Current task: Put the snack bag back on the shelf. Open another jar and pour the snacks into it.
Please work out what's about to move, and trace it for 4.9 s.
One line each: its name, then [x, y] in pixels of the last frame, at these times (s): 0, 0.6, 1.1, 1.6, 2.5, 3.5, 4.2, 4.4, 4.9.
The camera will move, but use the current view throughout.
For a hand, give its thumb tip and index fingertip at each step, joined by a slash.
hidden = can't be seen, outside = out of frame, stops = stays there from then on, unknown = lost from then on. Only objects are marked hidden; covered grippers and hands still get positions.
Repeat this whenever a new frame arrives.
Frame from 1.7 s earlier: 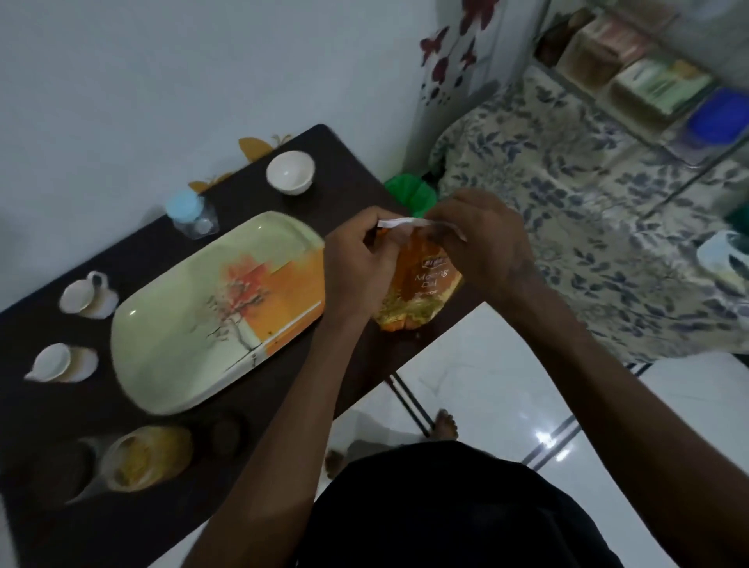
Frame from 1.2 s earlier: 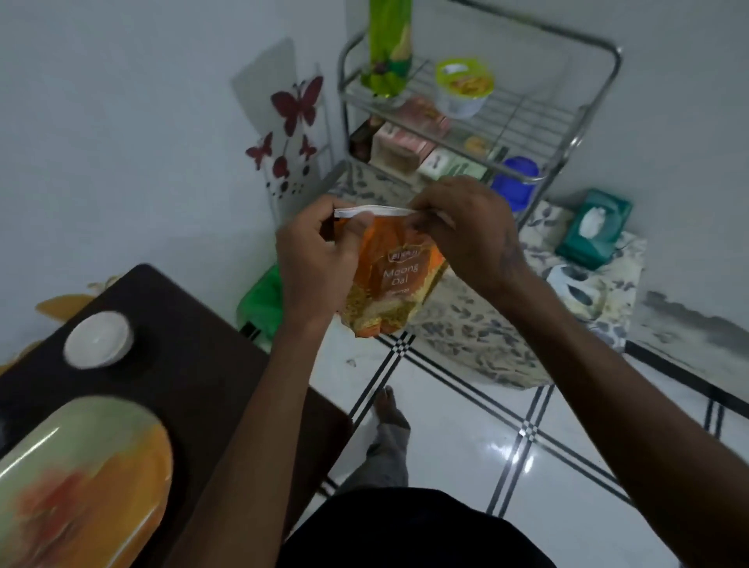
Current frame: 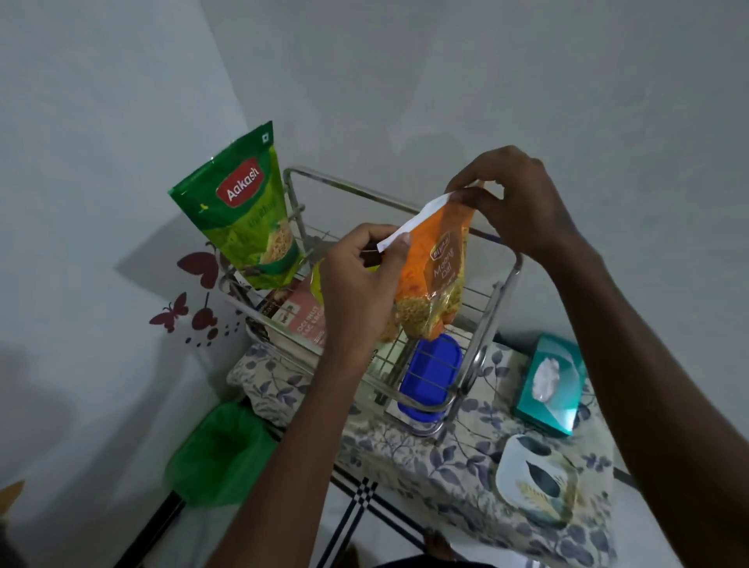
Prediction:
orange Moong Dal snack bag: [429, 269] [448, 278] [459, 261] [459, 261] [459, 261] hidden hidden hidden hidden
green Aakash snack bag: [243, 211] [243, 211] [243, 211] [258, 218] [110, 312] outside outside outside outside
left hand: [404, 233]/[401, 232] [444, 250]/[433, 245] [305, 252]/[303, 234] [187, 194]/[164, 184] outside outside outside outside unknown
right hand: [457, 190]/[450, 189] [480, 209]/[470, 189] [365, 256]/[348, 239] [271, 151]/[278, 139] [65, 188]/[56, 209] outside outside outside unknown

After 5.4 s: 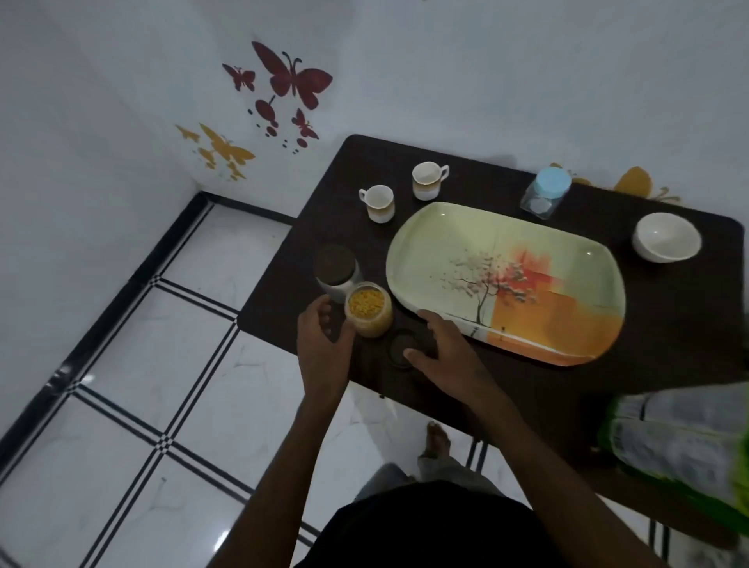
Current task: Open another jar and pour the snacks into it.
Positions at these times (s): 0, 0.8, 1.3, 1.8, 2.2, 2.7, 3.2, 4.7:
clear jar of yellow dal: [369, 310] [356, 296] [342, 278] stops
clear jar: [339, 278] [301, 279] [280, 297] [299, 325] [367, 337] [501, 377] [502, 391] [471, 357]
dark brown jar lid: [335, 263] [293, 271] [274, 290] [295, 320] [370, 321] [543, 380] [534, 397] [528, 402]
dark brown jar lid: [404, 349] [404, 349] [395, 343] [372, 323] stops
left hand: [351, 320]/[331, 297] [304, 285]/[298, 247] [285, 307]/[269, 261] [300, 341]/[297, 289] [369, 341]/[373, 275] [493, 400]/[506, 340] [504, 426]/[524, 366] [497, 327]/[498, 313]
right hand: [406, 351]/[417, 312] [335, 306]/[369, 274] [372, 340]/[392, 321] [359, 337]/[365, 311] [344, 355]/[390, 308] [550, 364]/[554, 344] [516, 419]/[517, 367] [618, 370]/[625, 354]

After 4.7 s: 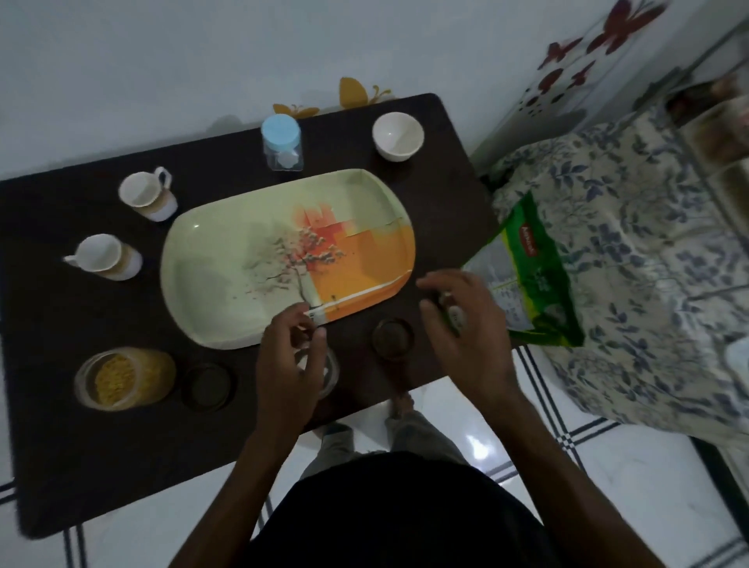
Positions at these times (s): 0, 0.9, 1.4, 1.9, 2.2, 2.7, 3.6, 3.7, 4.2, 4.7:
green Aakash snack bag: [521, 281] [456, 295] [456, 282] [447, 290] [458, 296] [457, 298] [463, 297] [448, 296] [397, 278] [388, 287]
left hand: [320, 328]/[313, 311] [547, 271]/[549, 273] [520, 257]/[512, 272] [489, 263]/[483, 249] [607, 312]/[561, 215] [555, 265]/[544, 266] [593, 263]/[592, 258] [611, 256]/[615, 247] [428, 288]/[441, 274] [314, 324]/[313, 320]
right hand: [429, 300]/[425, 283] [560, 254]/[553, 254] [596, 243]/[583, 238] [601, 269]/[588, 263] [578, 266]/[595, 254] [585, 262]/[619, 241] [566, 283]/[538, 294] [547, 288]/[513, 304] [513, 269]/[475, 280] [482, 286]/[447, 300]

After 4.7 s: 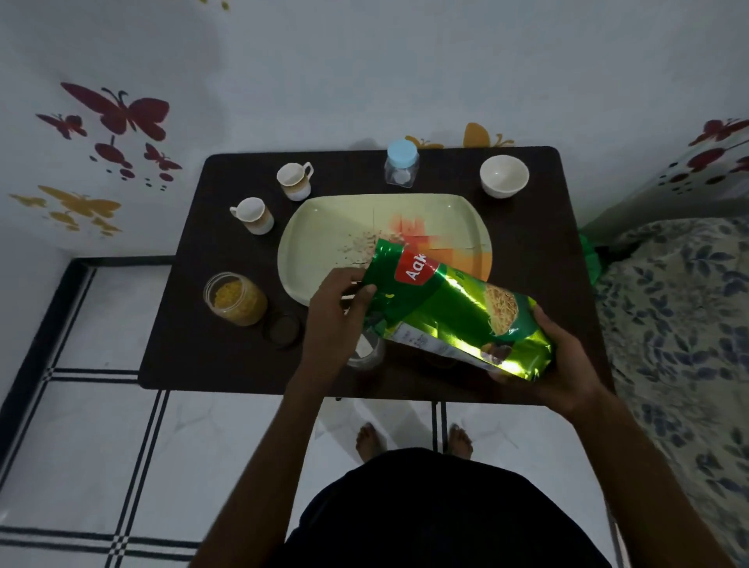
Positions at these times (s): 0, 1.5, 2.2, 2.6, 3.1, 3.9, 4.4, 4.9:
green Aakash snack bag: [454, 310] [426, 301] [407, 283] [396, 274] [389, 272] [385, 267] [384, 267] [375, 267]
left hand: [368, 284]/[369, 280] [342, 317]/[348, 321] [328, 314]/[332, 319] [323, 313]/[331, 310] [321, 310]/[328, 303] stops
right hand: [531, 309]/[495, 316] [504, 266]/[491, 262] [473, 241]/[475, 222] [456, 232]/[447, 225] [443, 228]/[438, 225] [433, 222]/[425, 213] [429, 217]/[422, 212] [413, 221]/[410, 212]

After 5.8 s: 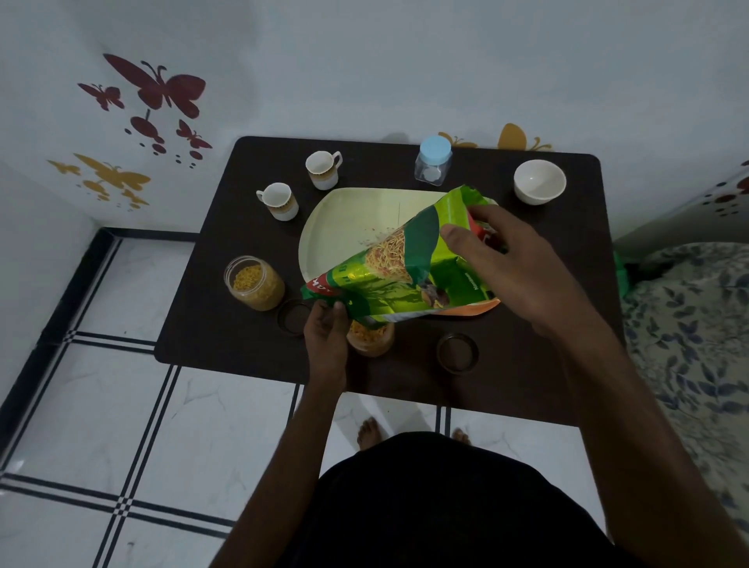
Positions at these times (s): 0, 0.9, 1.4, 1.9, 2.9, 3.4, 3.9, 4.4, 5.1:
green Aakash snack bag: [400, 265] [404, 264] [424, 271] [444, 279] [468, 313] [500, 324] [547, 345] [552, 333] [549, 340]
left hand: [341, 304]/[346, 296] [341, 305]/[345, 296] [348, 302]/[352, 297] [363, 294]/[356, 305] [396, 289]/[394, 286] [459, 286]/[457, 282] [541, 320]/[547, 308] [535, 332]/[553, 290] [504, 317]/[510, 308]
right hand: [444, 224]/[449, 218] [451, 218]/[451, 212] [499, 229]/[492, 220] [531, 249]/[518, 246] [537, 319]/[527, 317] [545, 343]/[548, 316] [593, 316]/[576, 302] [553, 266]/[542, 243] [620, 316]/[628, 310]

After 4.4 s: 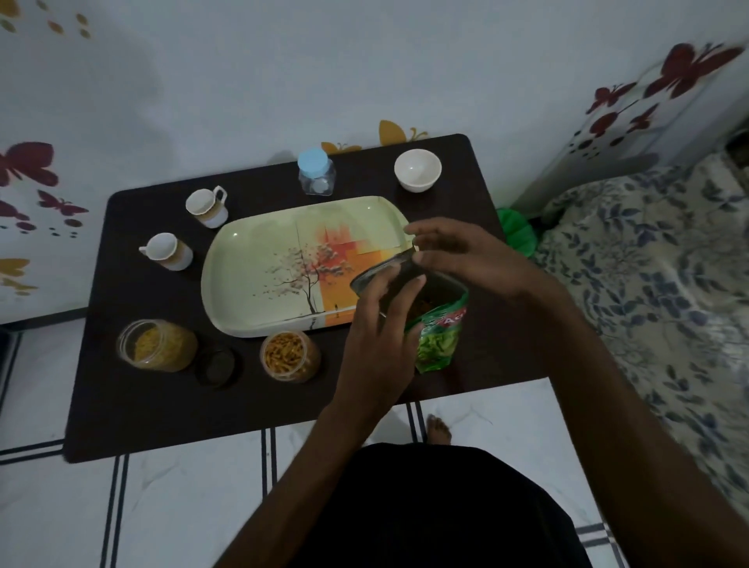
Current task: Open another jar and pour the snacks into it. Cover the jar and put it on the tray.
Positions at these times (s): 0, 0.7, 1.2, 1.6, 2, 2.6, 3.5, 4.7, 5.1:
green Aakash snack bag: [431, 316] [432, 323] [451, 312] [437, 324] [434, 322] [436, 315] [440, 309] [456, 302] [456, 302]
dark brown jar lid: [379, 356] [379, 356] [379, 356] [379, 356] [379, 356] [379, 356] [379, 356] [361, 358] [352, 360]
left hand: [417, 319]/[416, 277] [388, 313]/[390, 303] [407, 301]/[402, 290] [405, 296]/[401, 291] [401, 293]/[394, 290] [399, 279]/[395, 279] [391, 271]/[387, 267] [300, 386]/[261, 349] [300, 380]/[276, 331]
right hand: [415, 255]/[402, 235] [488, 281]/[490, 275] [517, 281]/[518, 249] [436, 323]/[427, 277] [429, 288]/[430, 289] [444, 278]/[453, 280] [501, 272]/[510, 276] [349, 376]/[350, 334] [333, 374]/[345, 338]

